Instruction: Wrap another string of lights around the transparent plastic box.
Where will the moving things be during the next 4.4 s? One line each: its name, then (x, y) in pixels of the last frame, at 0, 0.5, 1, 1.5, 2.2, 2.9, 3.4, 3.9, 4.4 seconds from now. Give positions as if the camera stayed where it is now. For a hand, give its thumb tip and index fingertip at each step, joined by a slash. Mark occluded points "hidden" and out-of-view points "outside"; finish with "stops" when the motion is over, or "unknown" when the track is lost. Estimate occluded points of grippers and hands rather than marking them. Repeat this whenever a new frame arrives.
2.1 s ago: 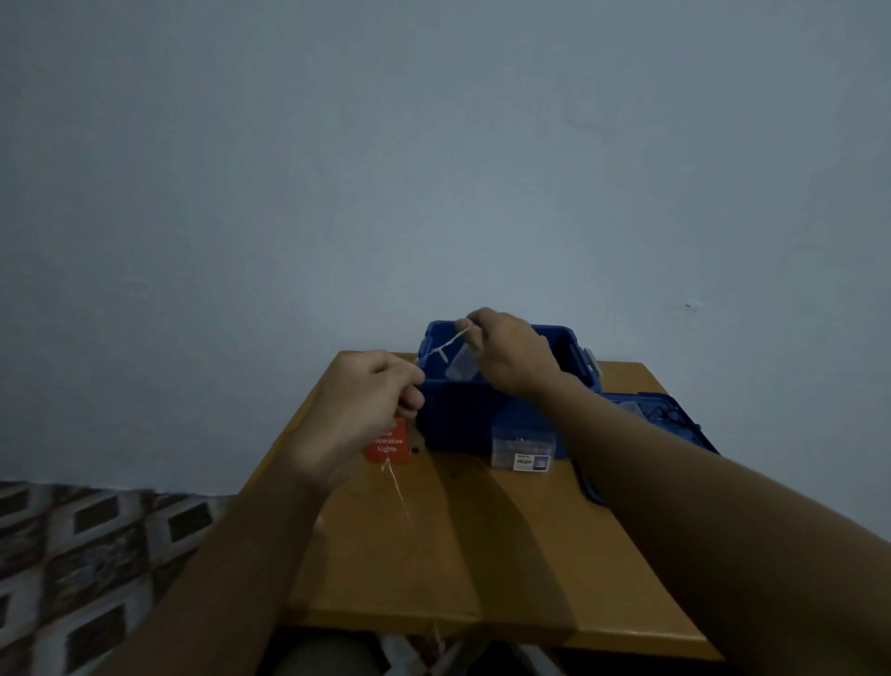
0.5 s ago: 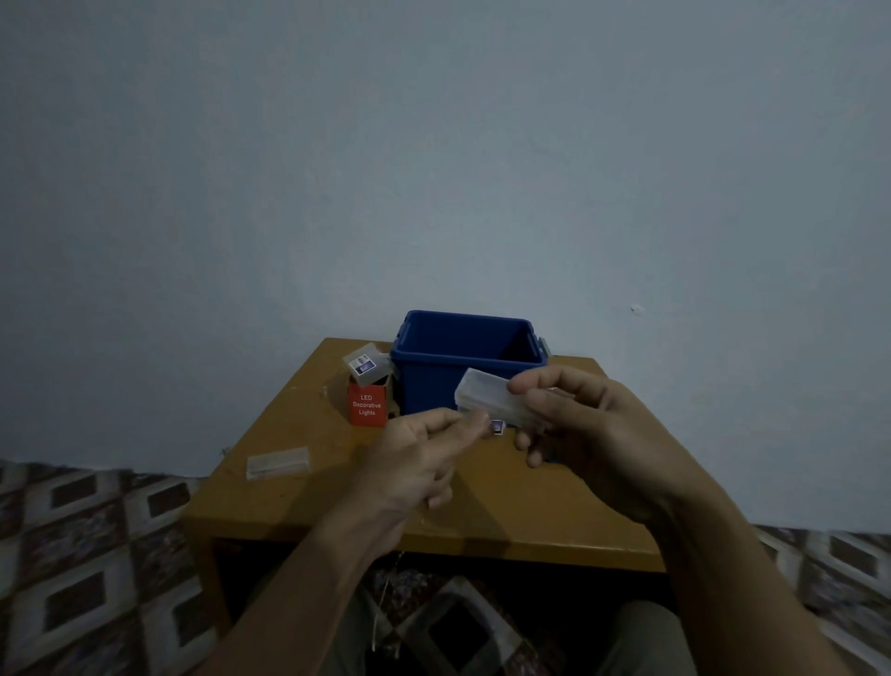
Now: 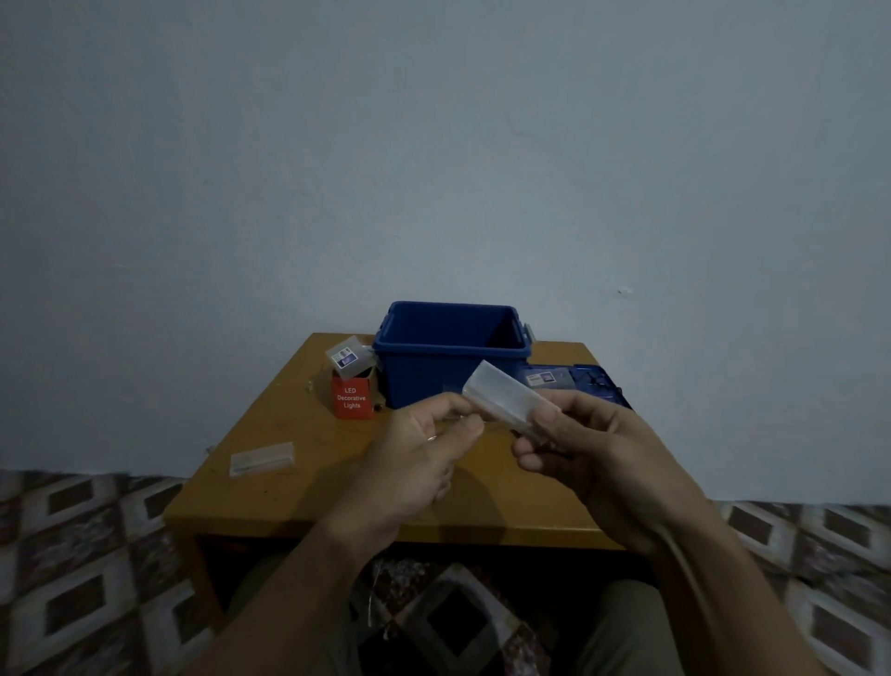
string lights with clear battery box: (508, 399) (548, 451) (551, 486) (585, 426) (576, 421) (582, 423) (583, 420) (592, 417) (560, 489)
left hand: (478, 416)/(494, 420) (504, 449)/(511, 460) (587, 412)/(567, 439) (580, 419)/(587, 450) (578, 425)/(572, 465) (574, 446)/(596, 451) (578, 445)/(605, 439) (559, 449)/(556, 483) (594, 408)/(571, 448)
right hand: (535, 414)/(515, 404) (578, 474)/(562, 447) (572, 495)/(570, 477) (592, 450)/(615, 438) (584, 446)/(600, 437) (609, 459)/(604, 431) (620, 449)/(606, 423) (627, 437)/(608, 427) (588, 494)/(579, 479)

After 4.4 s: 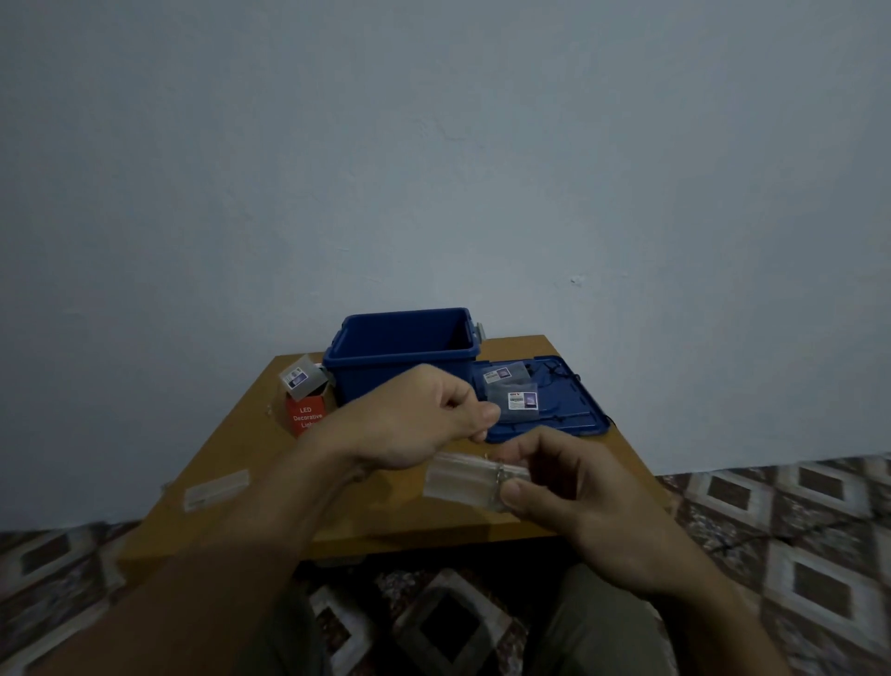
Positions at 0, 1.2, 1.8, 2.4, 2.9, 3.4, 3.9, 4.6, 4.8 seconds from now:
string lights with clear battery box: (475, 482) (510, 409) (508, 409) (506, 425) (482, 474) (524, 404) (510, 409) (522, 406) (518, 408)
left hand: (504, 400)/(484, 442) (494, 436)/(509, 416) (492, 440)/(511, 420) (474, 450)/(483, 461) (494, 390)/(486, 429) (492, 427)/(504, 427) (489, 431)/(506, 424) (487, 434)/(491, 460) (478, 443)/(475, 476)
right hand: (500, 484)/(493, 470) (534, 430)/(525, 402) (537, 427)/(526, 401) (541, 452)/(516, 420) (500, 477)/(493, 456) (544, 421)/(543, 395) (531, 423)/(524, 388) (557, 421)/(552, 390) (541, 423)/(535, 403)

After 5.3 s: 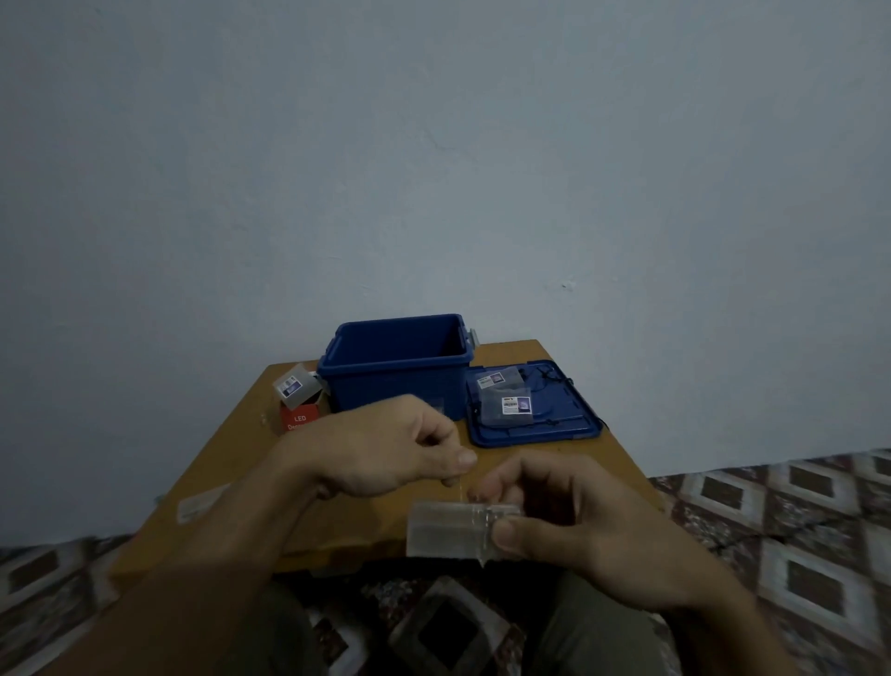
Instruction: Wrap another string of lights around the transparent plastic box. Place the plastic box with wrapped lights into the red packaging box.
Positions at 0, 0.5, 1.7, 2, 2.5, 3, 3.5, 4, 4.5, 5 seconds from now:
string lights with clear battery box: (462, 531) (497, 435) (471, 437) (443, 452) (349, 468) (280, 495) (317, 397) (309, 386) (386, 415) (446, 417)
small clear plastic bag with label: (297, 386) (297, 386) (297, 386) (297, 386) (297, 386) (297, 386) (297, 386) (283, 387) (357, 432) (407, 457)
left hand: (483, 455)/(452, 484) (477, 435)/(491, 446) (461, 440)/(470, 454) (428, 456)/(437, 472) (337, 464)/(345, 483) (258, 485)/(275, 519) (266, 366)/(272, 361) (272, 368)/(272, 356) (337, 446)/(333, 422) (386, 461)/(389, 432)
right hand: (491, 523)/(479, 502) (506, 452)/(509, 428) (490, 460)/(472, 431) (457, 482)/(438, 457) (342, 460)/(325, 481) (265, 490)/(246, 515) (314, 388)/(301, 400) (303, 384)/(296, 391) (382, 409)/(379, 422) (442, 421)/(439, 429)

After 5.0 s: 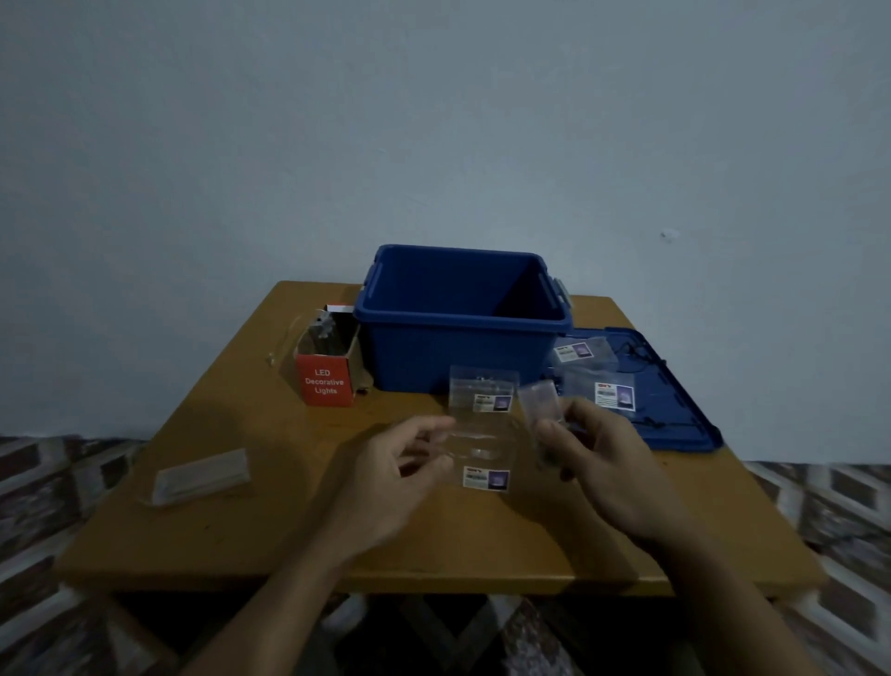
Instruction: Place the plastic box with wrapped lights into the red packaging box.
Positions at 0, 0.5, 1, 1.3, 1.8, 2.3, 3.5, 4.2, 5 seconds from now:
string lights with clear battery box: (546, 417) (489, 412) (483, 426) (474, 438) (463, 451) (476, 467) (466, 464) (471, 468) (445, 455)
small clear plastic bag with label: (476, 456) (475, 460) (477, 460) (473, 461) (471, 466) (476, 465) (468, 464) (471, 468) (445, 453)
left hand: (448, 458)/(454, 418) (449, 464)/(455, 417) (449, 461)/(444, 409) (445, 460)/(443, 413) (446, 459)/(461, 432) (445, 444)/(460, 449) (431, 448)/(444, 425) (463, 441)/(469, 437) (411, 426)/(414, 440)
right hand: (541, 423)/(532, 430) (487, 422)/(481, 408) (490, 434)/(478, 413) (474, 441)/(459, 412) (473, 461)/(486, 453) (519, 438)/(515, 460) (511, 449)/(498, 441) (495, 445)/(487, 449) (483, 437)/(481, 440)

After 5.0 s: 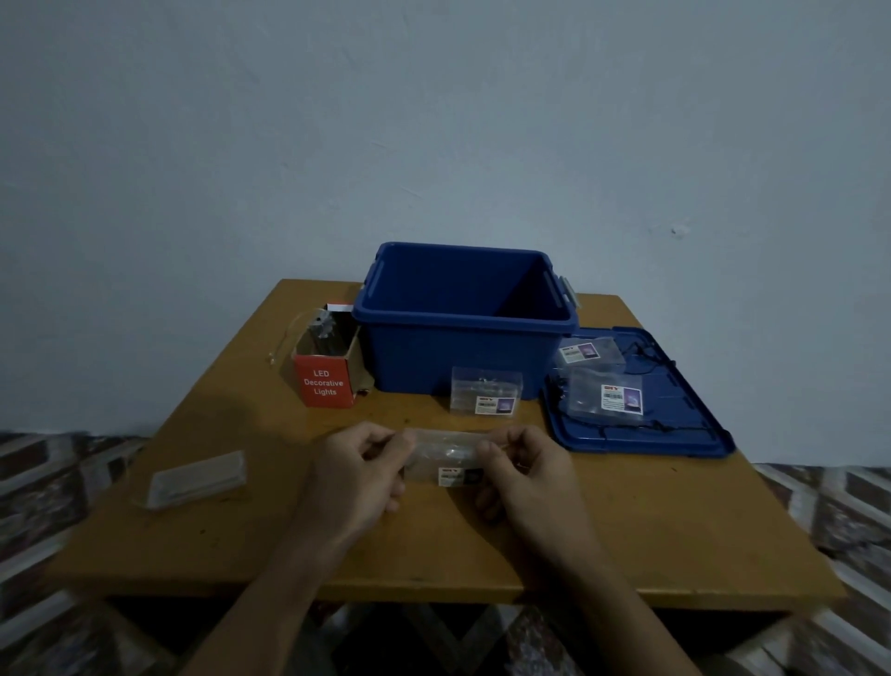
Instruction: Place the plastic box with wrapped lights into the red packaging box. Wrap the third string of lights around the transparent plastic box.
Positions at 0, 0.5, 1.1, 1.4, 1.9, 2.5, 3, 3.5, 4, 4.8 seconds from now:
string lights with clear battery box: (444, 459) (409, 398) (417, 392) stops
string lights with clear battery box: (196, 478) (196, 478) (196, 478) (196, 478) (196, 478) (168, 492) (174, 512) outside outside outside
small clear plastic bag with label: (444, 457) (409, 393) (417, 388) stops
left hand: (409, 429)/(411, 443) (359, 393)/(373, 395) (386, 413)/(382, 386) (387, 421)/(389, 398) (339, 423)/(353, 421) (113, 508)/(156, 486) (113, 492)/(101, 510) (485, 641)/(482, 659) outside outside
right hand: (483, 441)/(480, 444) (436, 396)/(434, 398) (446, 417)/(437, 415) (446, 424)/(436, 419) (397, 434)/(388, 427) (162, 518)/(181, 475) (176, 549)/(176, 478) outside outside/(883, 635) outside

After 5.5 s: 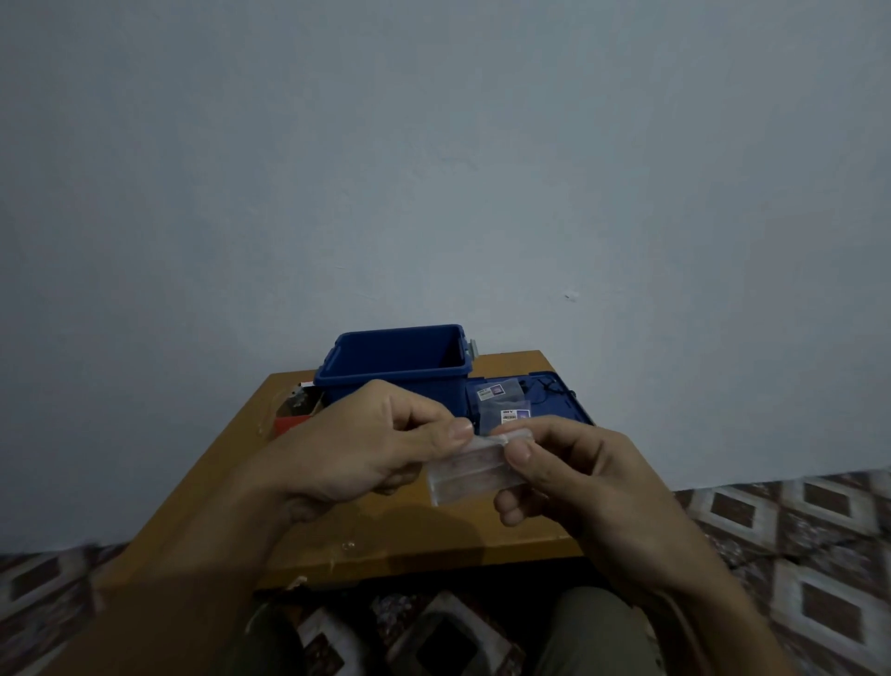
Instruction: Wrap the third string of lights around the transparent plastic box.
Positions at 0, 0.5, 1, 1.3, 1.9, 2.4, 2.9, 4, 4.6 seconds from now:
string lights with clear battery box: (477, 467) (477, 442) (495, 414) (504, 415) (464, 480) (465, 478) (485, 412) (478, 429) (509, 414)
left hand: (473, 422)/(469, 472) (465, 453)/(488, 444) (490, 439)/(515, 464) (505, 458)/(528, 472) (498, 437)/(474, 447) (477, 457)/(471, 459) (459, 443)/(475, 444) (487, 440)/(495, 457) (478, 466)/(491, 476)
right hand: (514, 449)/(488, 446) (519, 457)/(496, 433) (523, 421)/(518, 404) (526, 421)/(527, 405) (483, 461)/(478, 459) (495, 484)/(481, 473) (504, 429)/(498, 424) (499, 434)/(488, 405) (530, 418)/(526, 390)

